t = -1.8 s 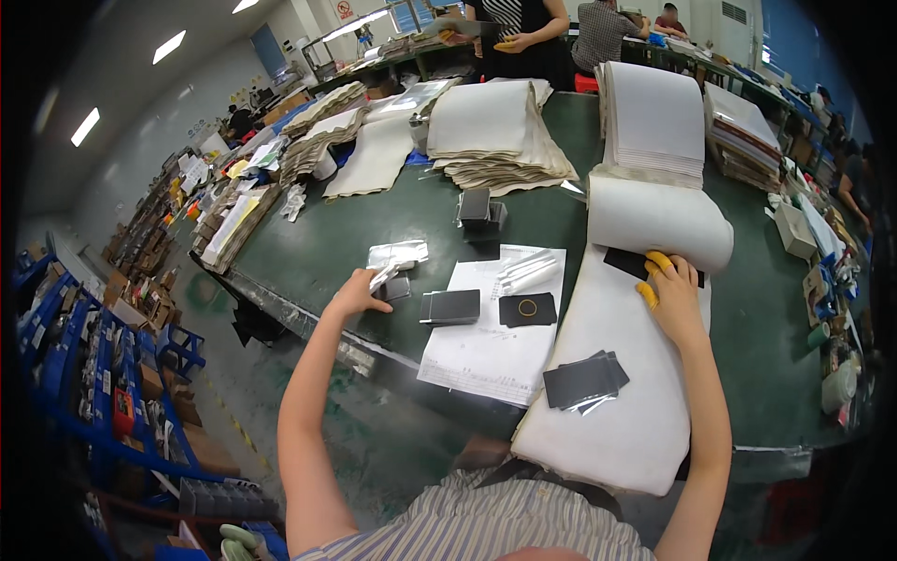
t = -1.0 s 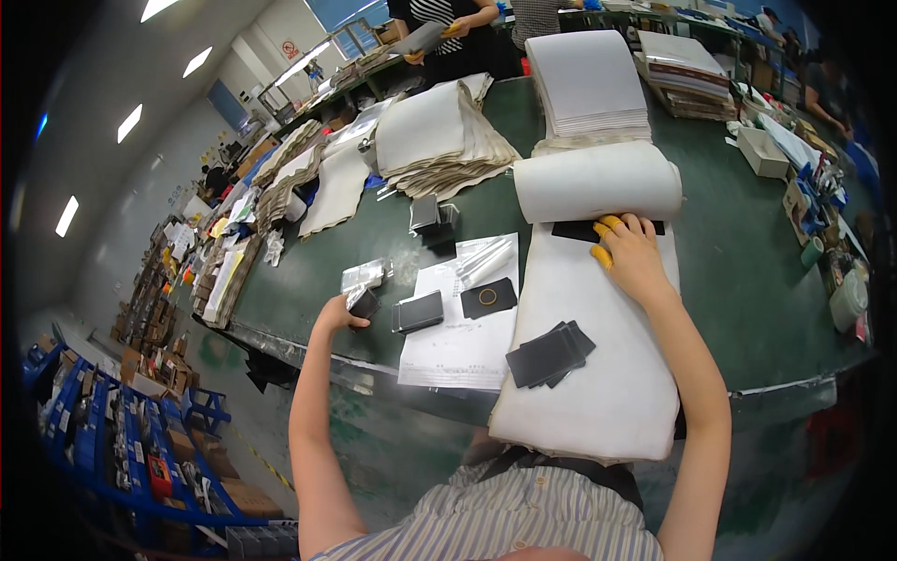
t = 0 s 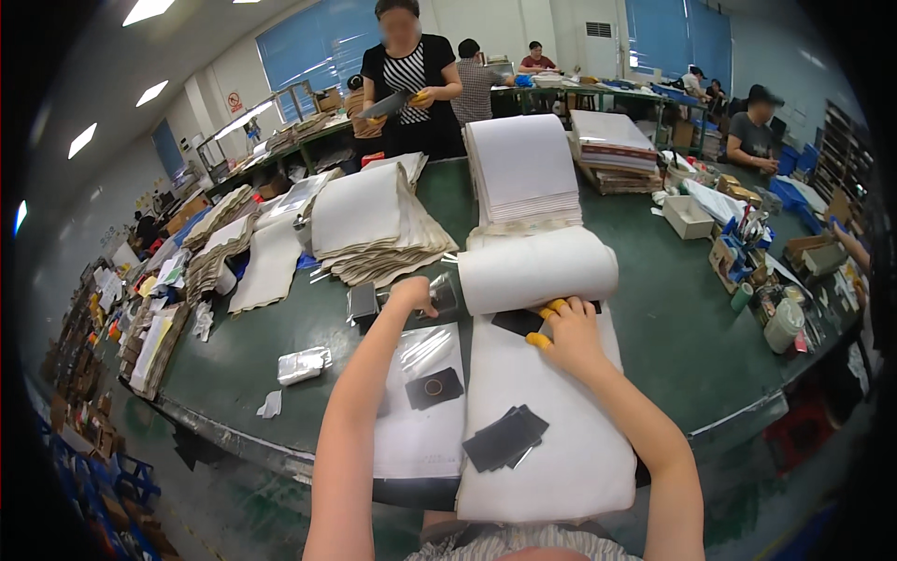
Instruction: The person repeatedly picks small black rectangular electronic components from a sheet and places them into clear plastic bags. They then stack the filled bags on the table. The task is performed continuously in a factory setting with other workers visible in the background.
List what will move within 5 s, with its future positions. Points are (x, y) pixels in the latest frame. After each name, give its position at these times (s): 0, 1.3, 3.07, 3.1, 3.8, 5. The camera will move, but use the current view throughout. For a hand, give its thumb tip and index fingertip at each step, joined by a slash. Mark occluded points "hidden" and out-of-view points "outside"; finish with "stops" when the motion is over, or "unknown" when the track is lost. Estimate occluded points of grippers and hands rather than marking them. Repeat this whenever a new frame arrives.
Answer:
black rectangular card: (521, 323) (498, 376) (493, 374) (495, 377) (490, 401) (481, 422)
black rectangular card: (589, 307) hidden hidden hidden hidden (593, 333)
few clear plastic bags: hidden (454, 382) (470, 399) (468, 397) (463, 387) (491, 400)
left hand: (432, 318)/(423, 295) (471, 381)/(474, 378) (498, 422)/(493, 412) (497, 420)/(493, 411) (487, 409)/(484, 393) (506, 411)/(501, 386)
right hand: (533, 339)/(546, 313) (540, 389)/(537, 357) (548, 387)/(550, 353) (548, 389)/(549, 354) (541, 374)/(535, 354) (597, 351)/(608, 319)

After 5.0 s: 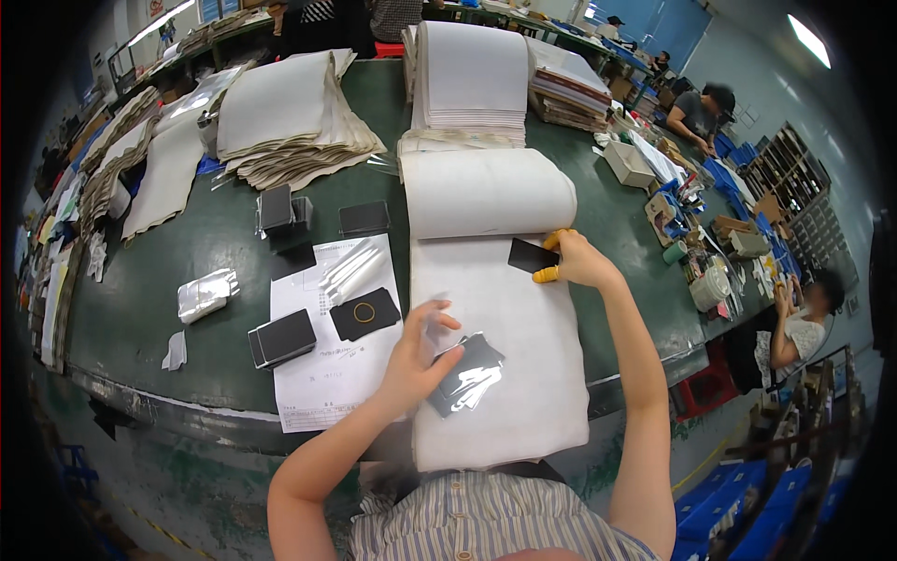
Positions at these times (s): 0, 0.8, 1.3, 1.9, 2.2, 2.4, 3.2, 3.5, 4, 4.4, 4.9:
black rectangular card: (534, 258) (492, 309) (490, 301) (514, 321) (487, 327) (472, 334) (457, 369) hidden hidden hidden hidden
small pile of bagged black cards: (467, 376) (467, 376) (467, 376) (467, 376) (467, 376) (467, 376) (467, 376) (456, 381) (469, 377) (472, 394) (491, 397)
few clear plastic bags: (439, 330) (397, 315) (402, 322) (405, 327) (410, 326) (413, 322) (356, 308) (375, 383) (377, 406) hidden hidden
left hand: (456, 343)/(449, 314) (410, 309)/(425, 308) (430, 334)/(432, 329) (447, 359)/(432, 331) (448, 353)/(437, 339) (446, 349)/(434, 335) (386, 312)/(379, 297) (397, 380)/(380, 350) (393, 389)/(394, 382) (457, 429)/(457, 435) (483, 441)/(483, 443)
right hand: (539, 278)/(550, 245) (521, 309)/(527, 288) (527, 304)/(519, 286) (547, 326)/(548, 301) (517, 321)/(520, 296) (500, 331)/(496, 303) (496, 359)/(493, 309) (486, 393)/(455, 344) (489, 402)/(480, 349) (495, 409)/(482, 366) (510, 406)/(515, 365)

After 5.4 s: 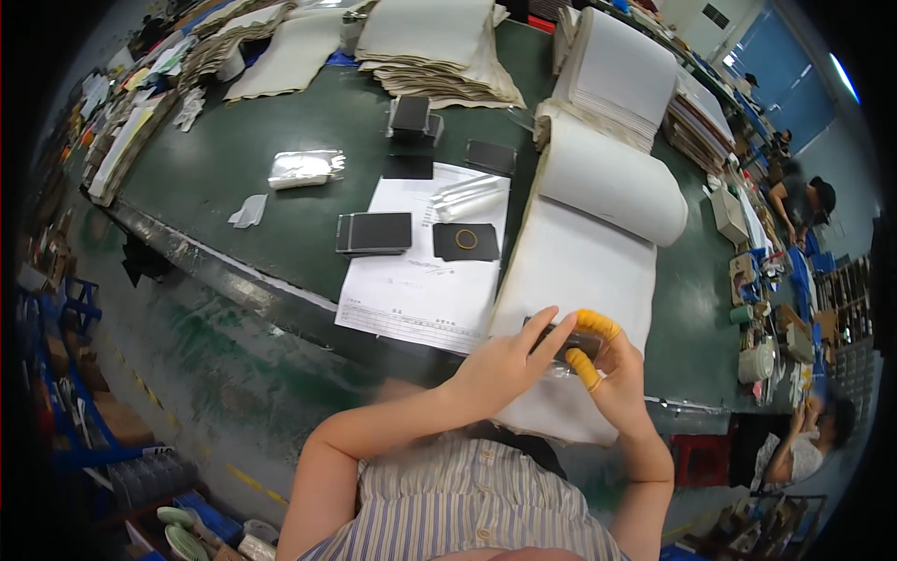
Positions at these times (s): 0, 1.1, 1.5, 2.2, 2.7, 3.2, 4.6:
small pile of bagged black cards: (563, 341) (456, 291) (453, 292) (381, 218) (390, 229) hidden hidden
thick stack of bagged black cards: (376, 233) (376, 233) (376, 233) (376, 233) (383, 242) (381, 232) (348, 128)
left hand: (533, 364)/(559, 322) (470, 325)/(457, 266) (469, 324)/(454, 272) (373, 249)/(380, 205) (382, 259)/(383, 208) (372, 259)/(376, 221) (371, 121)/(372, 124)
right hand: (572, 355)/(580, 320) (466, 326)/(472, 246) (460, 327)/(457, 255) (390, 265)/(401, 193) (397, 266)/(405, 191) (397, 260)/(397, 217) (416, 156)/(417, 84)

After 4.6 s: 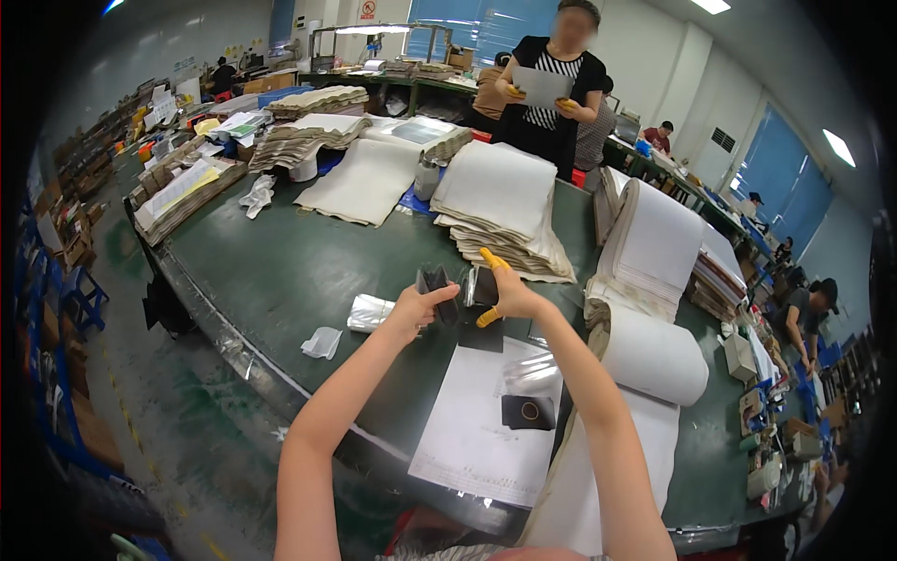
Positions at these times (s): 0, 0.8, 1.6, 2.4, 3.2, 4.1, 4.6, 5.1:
thick stack of bagged black cards: (439, 295) (463, 295) (453, 324) (475, 400) (472, 401) (480, 399) (474, 397) (472, 399)
left hand: (456, 289)/(453, 290) (481, 299)/(467, 296) (472, 352)/(471, 321) (482, 428)/(484, 393) (472, 433)/(480, 396) (478, 430)/(481, 385) stops
right hand: (482, 323)/(490, 253) (481, 328)/(506, 287) (501, 334)/(523, 290) (456, 432)/(474, 354) (457, 435)/(467, 359) (462, 430)/(481, 356) (453, 430)/(480, 351) (449, 432)/(480, 345)

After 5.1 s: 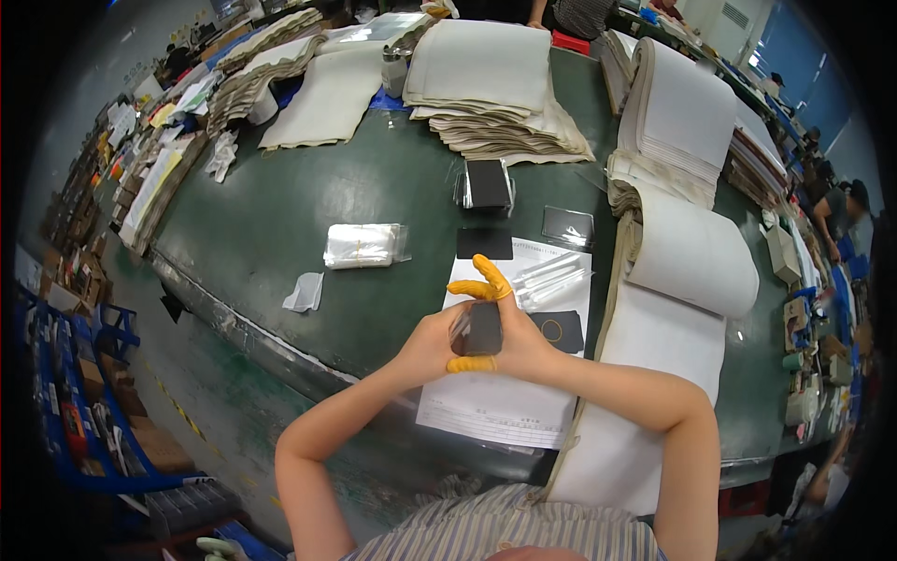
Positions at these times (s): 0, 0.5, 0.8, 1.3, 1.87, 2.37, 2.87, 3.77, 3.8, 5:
thick stack of bagged black cards: (478, 330) (484, 320) (495, 208) (497, 165) (493, 165) stops
left hand: (495, 364)/(488, 307) (496, 344)/(486, 302) (489, 240)/(476, 203) (471, 187)/(458, 157) (461, 187)/(448, 156) (467, 189)/(455, 164) (464, 185)/(466, 152) (471, 204)/(450, 188) (470, 203)/(450, 189) (470, 208)/(458, 191)
right hand: (455, 374)/(479, 261) (456, 361)/(485, 249) (483, 229)/(524, 170) (515, 176)/(518, 163) (516, 179)/(524, 163) (515, 180)/(524, 165) (517, 178)/(521, 166) (496, 208)/(508, 202) (495, 208)/(508, 202) (498, 216)/(512, 207)

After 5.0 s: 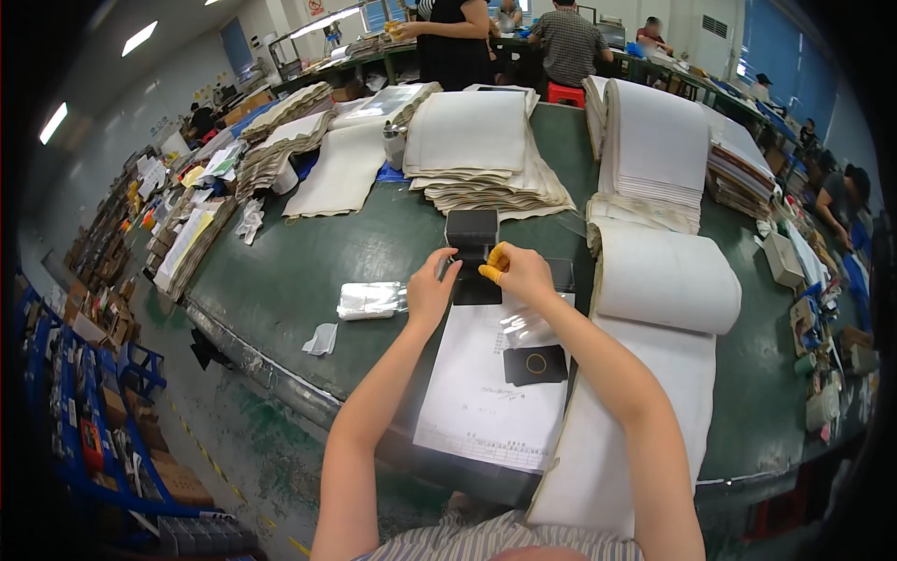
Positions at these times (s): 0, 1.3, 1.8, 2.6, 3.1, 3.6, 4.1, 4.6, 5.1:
bunch of clear plastic bags: (527, 325) (535, 299) (537, 307) (527, 371) (558, 400) (555, 384) (581, 390) (577, 395) (572, 393)
large white paper sheet: (638, 428) (637, 431) (639, 434) (623, 277) (674, 292) stops
left hand: (459, 264)/(449, 250) (538, 309)/(529, 288) (536, 307)/(528, 292) (532, 385)/(542, 390) (558, 421)/(562, 429) (580, 383)/(581, 355) (582, 372)/(588, 348) (593, 406)/(592, 375) (588, 401)/(582, 363)
right hand: (484, 269)/(497, 260) (609, 533)/(613, 513) (622, 526)/(621, 516) (656, 351)/(653, 324) (604, 430)/(596, 364) (636, 383)/(629, 368) (627, 392)/(625, 370) (606, 419)/(609, 399) (629, 404)/(640, 390)

